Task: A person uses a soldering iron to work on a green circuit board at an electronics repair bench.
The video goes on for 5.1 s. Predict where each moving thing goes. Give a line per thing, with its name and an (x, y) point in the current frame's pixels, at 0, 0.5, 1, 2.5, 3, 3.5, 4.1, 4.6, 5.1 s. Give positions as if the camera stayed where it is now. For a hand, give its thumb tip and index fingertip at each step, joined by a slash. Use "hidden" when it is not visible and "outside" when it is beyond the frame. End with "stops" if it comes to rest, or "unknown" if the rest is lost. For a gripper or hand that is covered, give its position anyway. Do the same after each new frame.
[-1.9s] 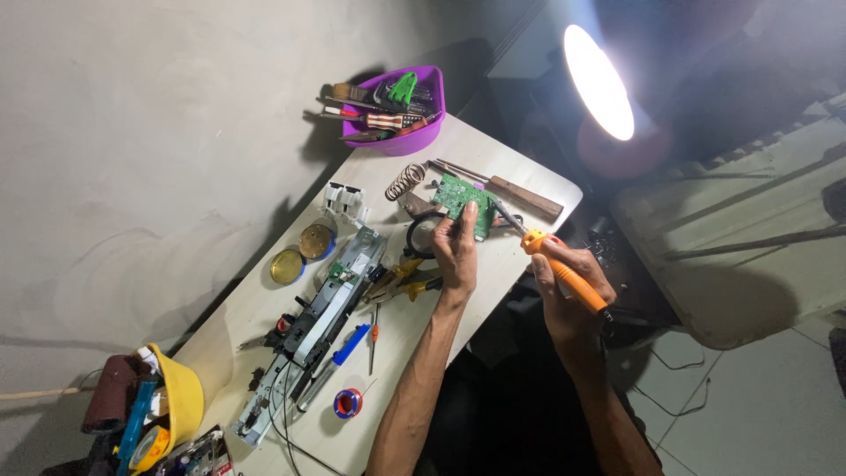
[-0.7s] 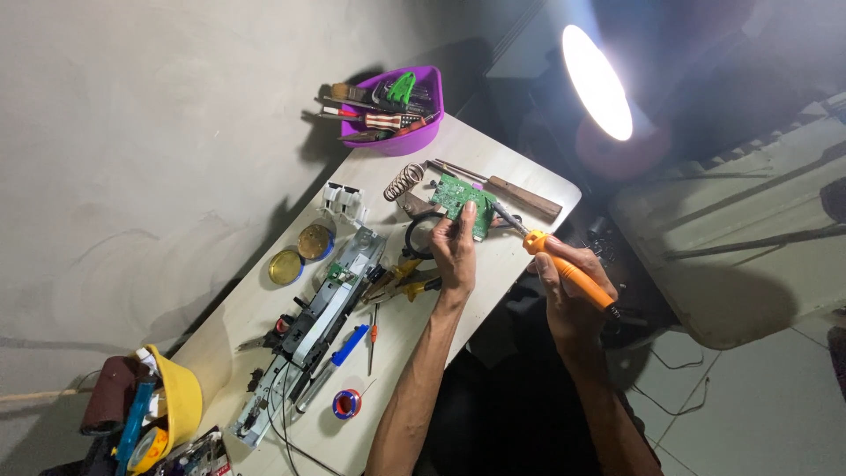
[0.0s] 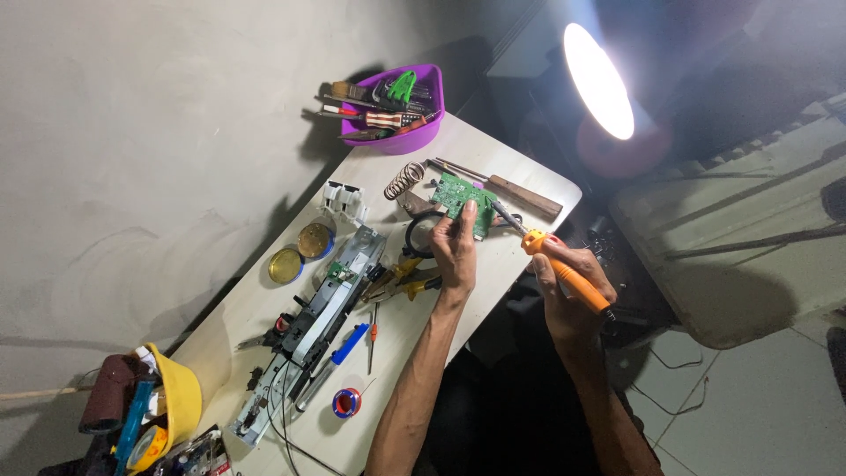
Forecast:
orange-handled soldering iron: (550, 257) (551, 258) (549, 258) (591, 242) (583, 222) (581, 223) (586, 225) stops
right hand: (536, 254)/(547, 244) (536, 255)/(549, 243) (535, 254)/(547, 244) (603, 237)/(595, 227) (598, 215)/(584, 212) (593, 217)/(580, 214) (602, 217)/(586, 216) (598, 217)/(584, 215) (612, 219)/(595, 218)

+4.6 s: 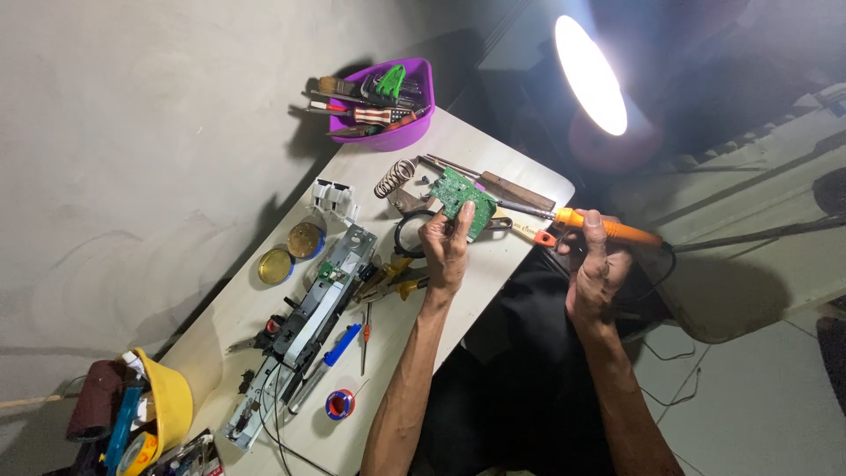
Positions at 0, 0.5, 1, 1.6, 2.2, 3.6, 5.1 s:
left hand: (470, 210)/(474, 207) (452, 211)/(459, 216) (457, 207)/(464, 215) (465, 214)/(469, 217) (463, 216)/(468, 217) (466, 213)/(470, 215) (464, 215)/(468, 222)

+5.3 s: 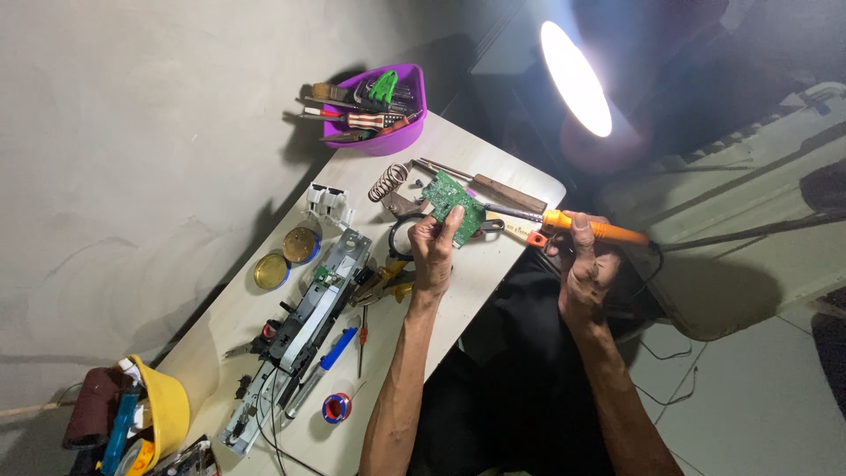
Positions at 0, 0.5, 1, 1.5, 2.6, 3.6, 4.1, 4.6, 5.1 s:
green circuit board: (453, 206) (452, 206) (451, 209) (451, 210) (461, 216) (468, 213) (471, 216) (471, 217) (467, 212)
orange-handled soldering iron: (564, 221) (563, 221) (574, 221) (574, 222) (554, 240) (559, 240) stops
left hand: (458, 214)/(463, 219) (456, 216)/(462, 219) (465, 213)/(462, 221) (460, 205)/(458, 226) (457, 208)/(451, 205) (477, 214)/(475, 199) (481, 219)/(480, 210) (481, 221)/(480, 214) (468, 212)/(463, 188)
right hand: (578, 216)/(565, 214) (576, 217)/(564, 214) (588, 220)/(577, 211) (588, 222)/(577, 212) (553, 243)/(562, 218) (564, 243)/(568, 221) (568, 242)/(569, 221) stops

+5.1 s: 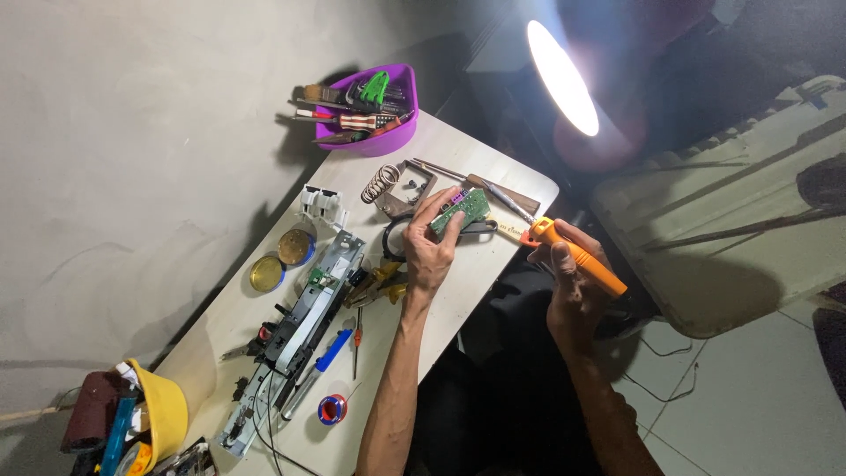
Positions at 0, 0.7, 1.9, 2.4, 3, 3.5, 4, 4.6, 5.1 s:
orange-handled soldering iron: (555, 239) (548, 242) (533, 250) (536, 249) (538, 246) (532, 247) (529, 250) (525, 249) (522, 248)
left hand: (461, 213)/(455, 189) (461, 211)/(450, 192) (456, 209)/(444, 195) (454, 207)/(443, 193) (446, 207)/(438, 199) (450, 206)/(443, 187) stops
right hand: (562, 243)/(563, 219) (554, 241)/(555, 223) (525, 252)/(533, 235) (535, 251)/(541, 232) (534, 249)/(543, 228) (523, 248)/(534, 226) (519, 249)/(527, 228) (516, 249)/(523, 228) (514, 246)/(520, 226)

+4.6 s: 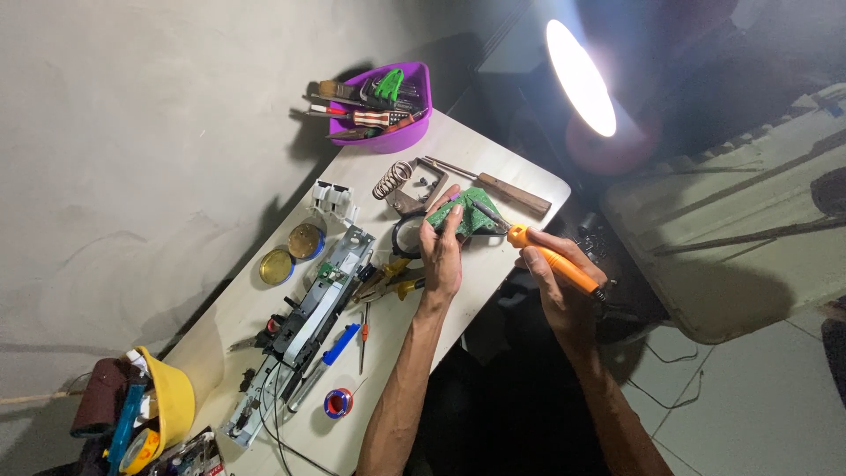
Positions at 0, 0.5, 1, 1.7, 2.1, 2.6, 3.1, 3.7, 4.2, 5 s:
right hand: (527, 247)/(534, 227) (524, 245)/(531, 225) (522, 246)/(528, 227) (514, 250)/(520, 233) (508, 256)/(517, 237) (504, 258)/(512, 238) (515, 253)/(523, 234) stops

